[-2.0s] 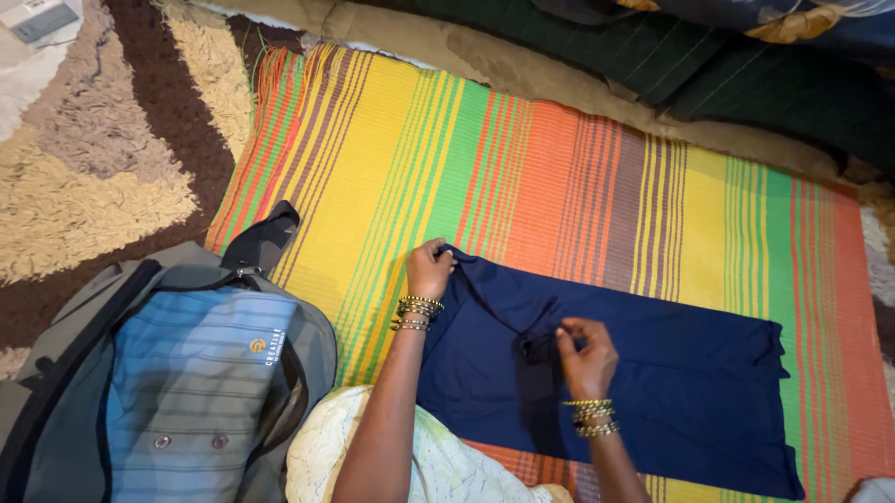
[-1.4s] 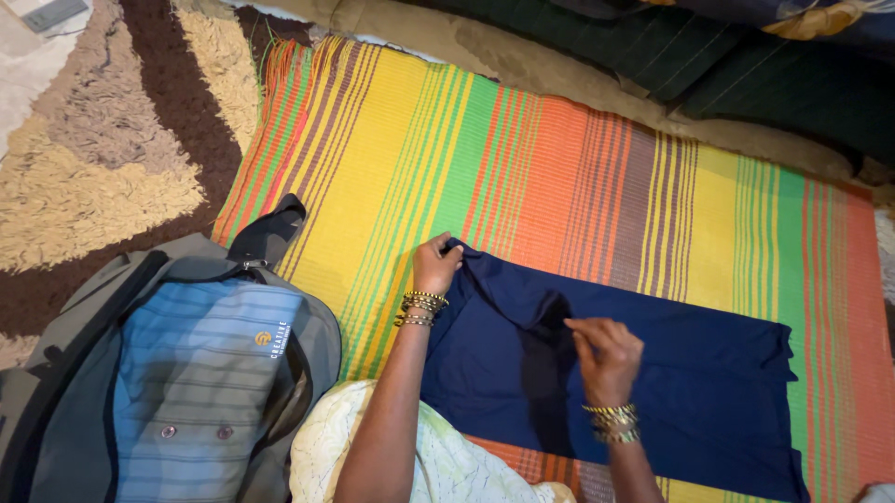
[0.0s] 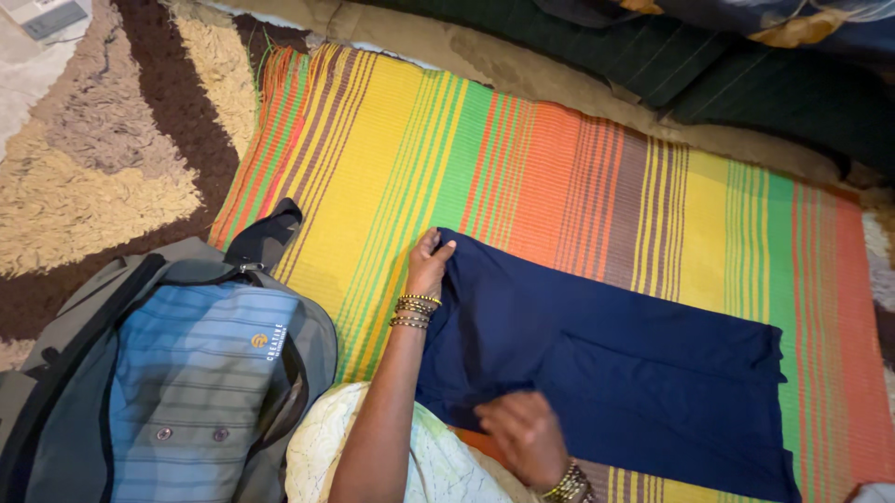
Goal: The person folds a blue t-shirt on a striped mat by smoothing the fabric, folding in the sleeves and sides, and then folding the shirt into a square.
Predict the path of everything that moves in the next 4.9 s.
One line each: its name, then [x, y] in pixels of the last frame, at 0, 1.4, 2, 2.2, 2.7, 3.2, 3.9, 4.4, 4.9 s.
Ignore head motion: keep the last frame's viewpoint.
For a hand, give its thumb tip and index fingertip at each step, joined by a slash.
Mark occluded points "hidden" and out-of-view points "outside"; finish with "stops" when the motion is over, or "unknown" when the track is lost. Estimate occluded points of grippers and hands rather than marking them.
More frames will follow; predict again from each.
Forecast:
left hand: [452, 243]/[434, 228] [447, 259]/[442, 226] [456, 257]/[446, 224] [456, 256]/[445, 224] [458, 258]/[444, 220] [444, 246]/[434, 225] [514, 357]/[520, 317] [508, 404]/[529, 380] outside
right hand: [493, 417]/[487, 406] [545, 352]/[541, 338] [524, 354]/[531, 353] [518, 346]/[531, 349] [524, 362]/[531, 366] [505, 404]/[504, 391] [624, 409]/[628, 378] [691, 450]/[699, 429] outside/[622, 496]

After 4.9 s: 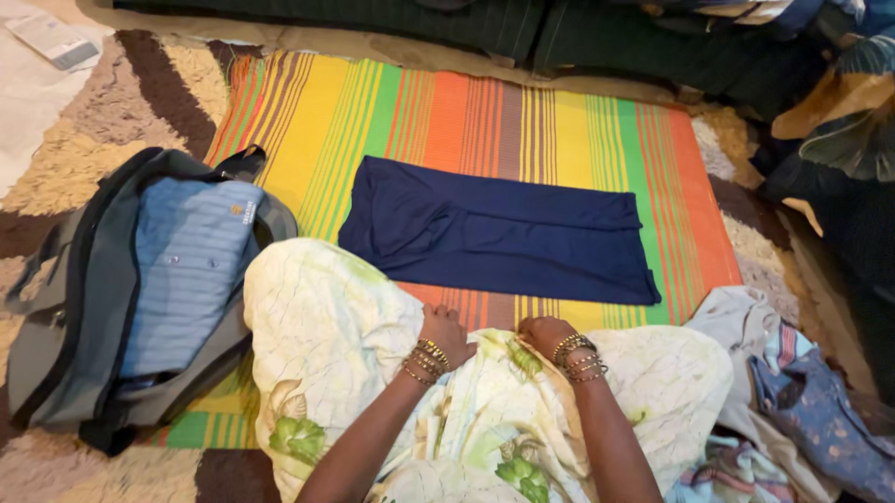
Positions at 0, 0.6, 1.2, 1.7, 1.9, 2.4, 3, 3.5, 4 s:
left hand: [477, 346]/[455, 336] [463, 413]/[460, 415] [483, 327]/[475, 327] [443, 354]/[437, 353] [444, 354]/[440, 358] [390, 258]/[379, 250] [345, 226]/[344, 224] [341, 221]/[337, 226] [334, 232]/[334, 231]
right hand: [523, 335]/[524, 331] [478, 395]/[481, 386] [492, 346]/[493, 332] [463, 359]/[461, 356] [464, 360]/[464, 354] [465, 299]/[458, 286] [459, 284]/[459, 279] [462, 284]/[459, 279] [482, 274]/[476, 268]

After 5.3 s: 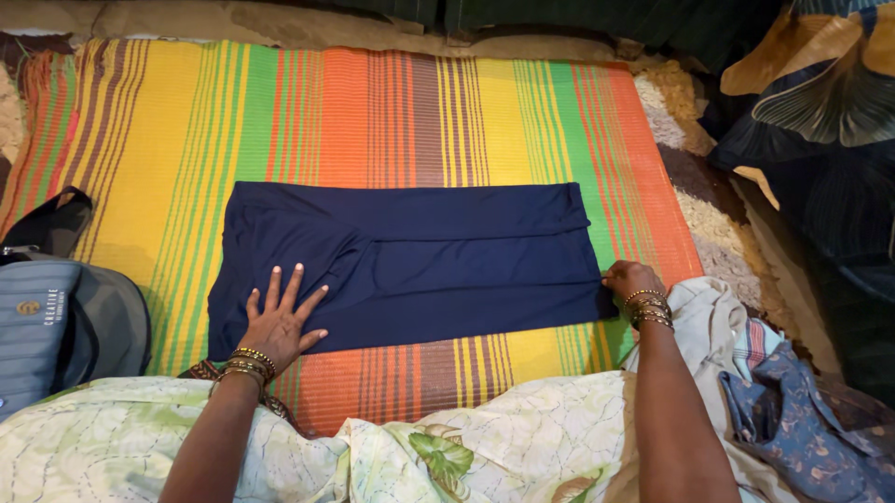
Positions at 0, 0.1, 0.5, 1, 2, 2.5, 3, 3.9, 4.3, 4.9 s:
left hand: [326, 333]/[325, 287] [325, 334]/[325, 287] [327, 331]/[326, 285] [327, 332]/[327, 287] [324, 332]/[325, 287] [322, 335]/[324, 290] [323, 335]/[325, 291] [322, 327]/[322, 284] [323, 325]/[321, 281] [390, 324]/[386, 275]
right hand: [603, 281]/[610, 275] [603, 280]/[610, 273] [615, 274]/[615, 268] [598, 286]/[612, 284] [545, 251]/[561, 224] [543, 244]/[559, 219] [461, 279]/[475, 240] [579, 258]/[594, 244] [583, 294]/[608, 296] [502, 294]/[523, 252]

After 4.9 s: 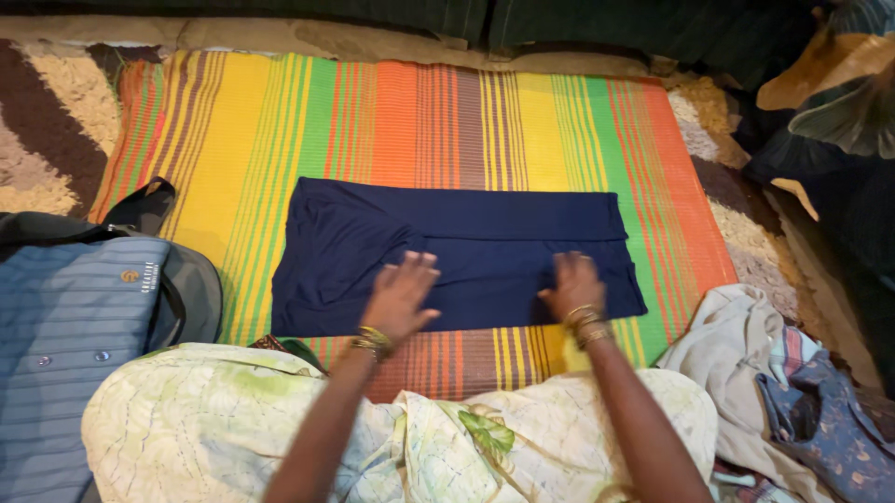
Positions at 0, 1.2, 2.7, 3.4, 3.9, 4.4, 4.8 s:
left hand: [436, 315]/[434, 269] [430, 297]/[416, 260] [435, 312]/[423, 270] [430, 310]/[425, 274] stops
right hand: [541, 293]/[562, 253] [538, 279]/[587, 269] [488, 287]/[500, 256] [557, 241]/[576, 226] [597, 237]/[602, 228] [597, 243]/[605, 236] [602, 238]/[604, 238]

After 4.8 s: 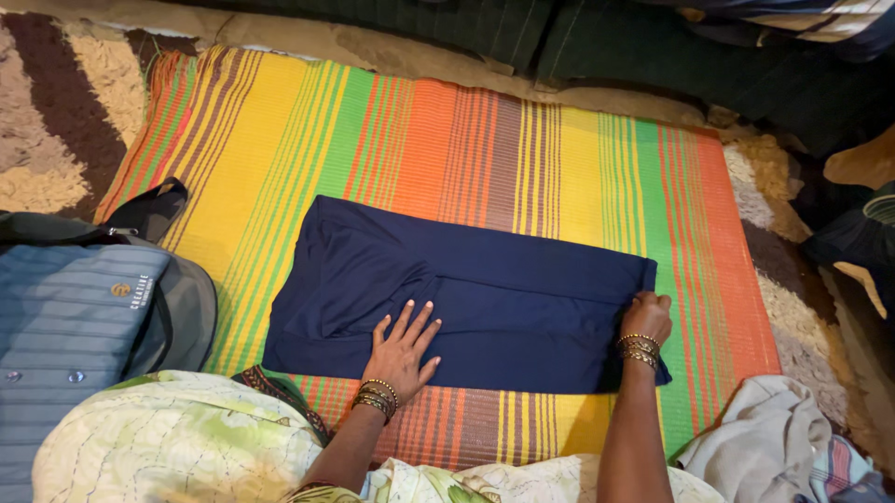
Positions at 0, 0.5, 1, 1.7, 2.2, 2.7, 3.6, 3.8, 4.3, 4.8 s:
navy blue t-shirt: [468, 302] [414, 311] [413, 308] [411, 310] [418, 306] [418, 307] [417, 300] [419, 300] [424, 304] [424, 305]
left hand: [436, 359]/[436, 320] [441, 363]/[439, 323] [442, 357]/[440, 317] [457, 380]/[485, 349] [443, 363]/[439, 353] [454, 377]/[452, 360] [453, 346]/[437, 334] [460, 350]/[439, 336] [452, 359]/[430, 335] [472, 271]/[462, 238]
right hand: [637, 297]/[639, 296] [410, 327]/[398, 296] [526, 374]/[531, 360] [517, 373]/[514, 364] [522, 372]/[529, 360] [523, 373]/[528, 361] [467, 368]/[453, 354] [475, 366]/[459, 338] [503, 353]/[504, 332] [501, 350]/[509, 340]

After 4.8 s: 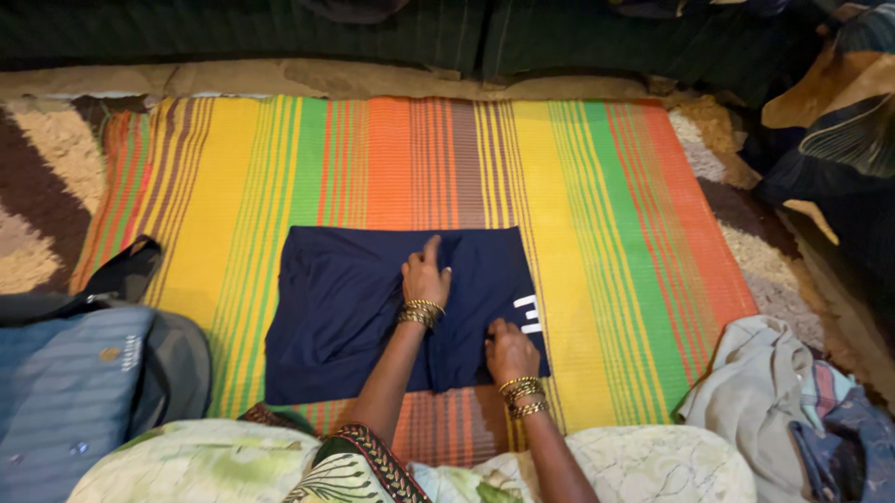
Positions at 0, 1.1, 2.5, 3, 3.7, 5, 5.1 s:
left hand: [448, 271]/[433, 240] [426, 249]/[409, 232] [467, 373]/[457, 324] [467, 382]/[461, 335] [454, 380]/[452, 339] [466, 377]/[463, 336] [460, 367]/[459, 328]
right hand: [488, 340]/[494, 330] [486, 342]/[493, 334] [530, 335]/[552, 326] [522, 336]/[545, 315] [546, 364]/[559, 353] [473, 333]/[494, 300] [475, 333]/[492, 301]

